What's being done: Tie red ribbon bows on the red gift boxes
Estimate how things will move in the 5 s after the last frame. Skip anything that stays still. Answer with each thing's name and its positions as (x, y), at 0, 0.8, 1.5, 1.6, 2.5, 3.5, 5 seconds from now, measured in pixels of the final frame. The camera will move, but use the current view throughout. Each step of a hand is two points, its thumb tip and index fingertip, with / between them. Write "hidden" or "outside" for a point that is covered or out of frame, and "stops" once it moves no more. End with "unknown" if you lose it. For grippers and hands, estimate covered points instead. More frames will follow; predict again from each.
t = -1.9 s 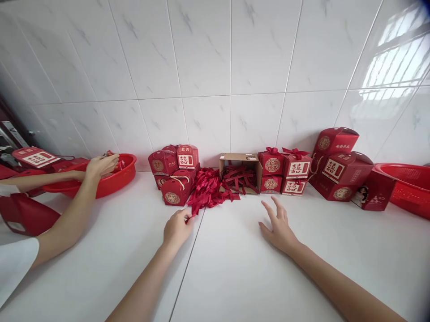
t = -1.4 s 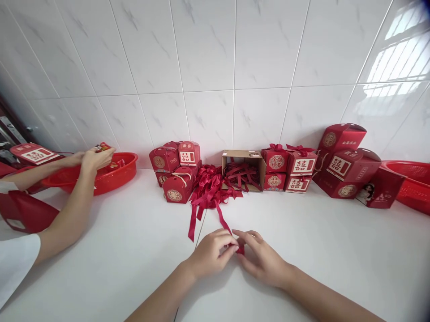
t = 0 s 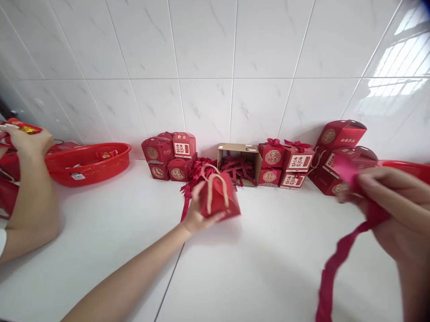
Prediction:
red satin ribbon: hidden (283, 232) (276, 237) (277, 238) (277, 252) (314, 223) (242, 219)
red gift box with rope handle: (219, 195) (242, 222) (247, 233) (248, 234) (251, 236) (257, 236) (272, 246)
left hand: (219, 211)/(202, 182) (232, 248)/(250, 251) (238, 237)/(249, 216) (238, 238)/(250, 217) (253, 212)/(253, 220) (241, 211)/(244, 204) (213, 205)/(207, 204)

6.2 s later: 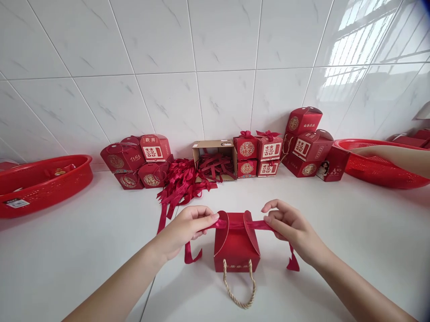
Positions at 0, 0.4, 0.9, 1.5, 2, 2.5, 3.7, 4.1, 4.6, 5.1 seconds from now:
red satin ribbon: (236, 225) (236, 230) (237, 227) (237, 223) (238, 224) (236, 223) (237, 188) (240, 232) (240, 235) (240, 232)
red gift box with rope handle: (236, 242) (236, 242) (236, 242) (236, 242) (236, 242) (236, 242) (236, 242) (236, 242) (240, 252) (241, 247)
left hand: (221, 216)/(213, 227) (217, 228)/(203, 239) (208, 254)/(211, 265) (173, 192)/(185, 193) (215, 156)/(220, 150) (221, 146)/(230, 145) (213, 183)/(215, 167) (167, 246)/(174, 245) (228, 236)/(228, 226) (232, 235)/(222, 232)
right hand: (264, 215)/(264, 216) (258, 226)/(263, 231) (268, 258)/(273, 269) (295, 195)/(286, 192) (276, 153)/(275, 157) (267, 150)/(262, 148) (274, 189)/(260, 183) (309, 234)/(312, 243) (244, 250)/(234, 220) (255, 224)/(254, 211)

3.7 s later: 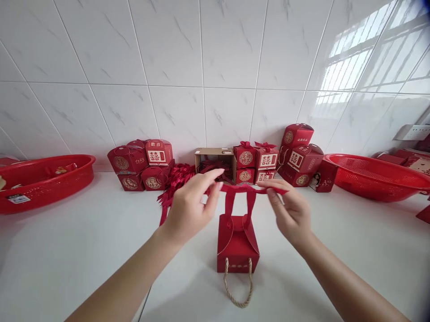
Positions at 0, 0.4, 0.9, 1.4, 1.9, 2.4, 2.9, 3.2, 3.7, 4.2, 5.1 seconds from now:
red satin ribbon: (240, 191) (238, 235) (239, 236) (239, 234) (237, 236) (242, 239) (241, 241) (234, 241) (229, 245) (233, 238) (227, 242)
red gift box with rope handle: (238, 245) (238, 245) (240, 248) (240, 246) (240, 249) (245, 262) (237, 263) (234, 259) (232, 264) (234, 255) (230, 257)
left hand: (220, 184)/(221, 172) (170, 245)/(176, 245) (229, 235)/(228, 227) (232, 236)/(222, 233) (214, 249)/(212, 255) (232, 247)/(244, 245) (233, 242)/(242, 254) (215, 231)/(216, 237) (218, 231)/(212, 243) (224, 239)/(212, 243) (225, 232)/(217, 237)
right hand: (270, 192)/(259, 187) (302, 239)/(304, 248) (243, 248)/(234, 222) (253, 226)/(252, 215) (266, 231)/(271, 245) (238, 243)/(239, 247) (246, 256)/(248, 252) (254, 251)/(258, 251) (253, 252)/(257, 254) (252, 230)/(250, 233) (250, 270)/(245, 234)

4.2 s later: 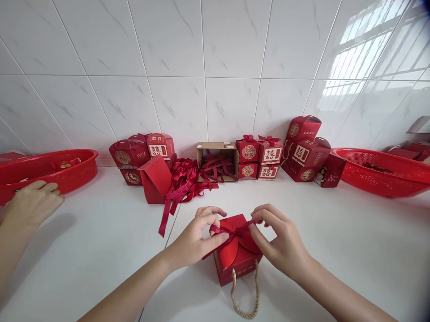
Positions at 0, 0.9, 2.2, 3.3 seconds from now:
red satin ribbon: (235, 233) (231, 237) (251, 173) (251, 171)
red gift box with rope handle: (236, 250) (233, 252) (251, 182) (251, 177)
red gift box with oval window: (156, 180) (156, 180) (154, 181) (220, 210)
left hand: (226, 233)/(213, 238) (227, 226)/(219, 232) (164, 194)/(149, 191) (201, 222)/(197, 198)
right hand: (255, 224)/(252, 228) (252, 265)/(247, 229) (251, 192)/(248, 180) (233, 206)/(222, 208)

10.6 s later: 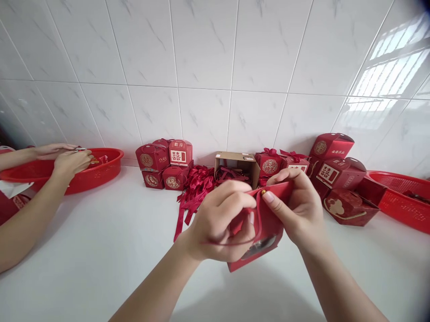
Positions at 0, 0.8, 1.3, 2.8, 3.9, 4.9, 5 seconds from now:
red gift box with oval window: (259, 225) (247, 209) (256, 211) (257, 206) (246, 217) (222, 179) (226, 177)
dark red handle strap with gold stud: (242, 240) (228, 190) (236, 197) (253, 228) (247, 195) (178, 149) (178, 151)
left hand: (249, 221)/(259, 219) (225, 182)/(228, 173) (243, 192)/(244, 191) (247, 234)/(270, 209) (236, 198)/(250, 190) (192, 159)/(186, 151) (192, 159)/(188, 151)
right hand: (264, 192)/(277, 183) (253, 217)/(268, 217) (257, 217)/(273, 213) (270, 224)/(294, 232) (252, 200)/(263, 189) (238, 194)/(248, 170) (244, 189)/(241, 173)

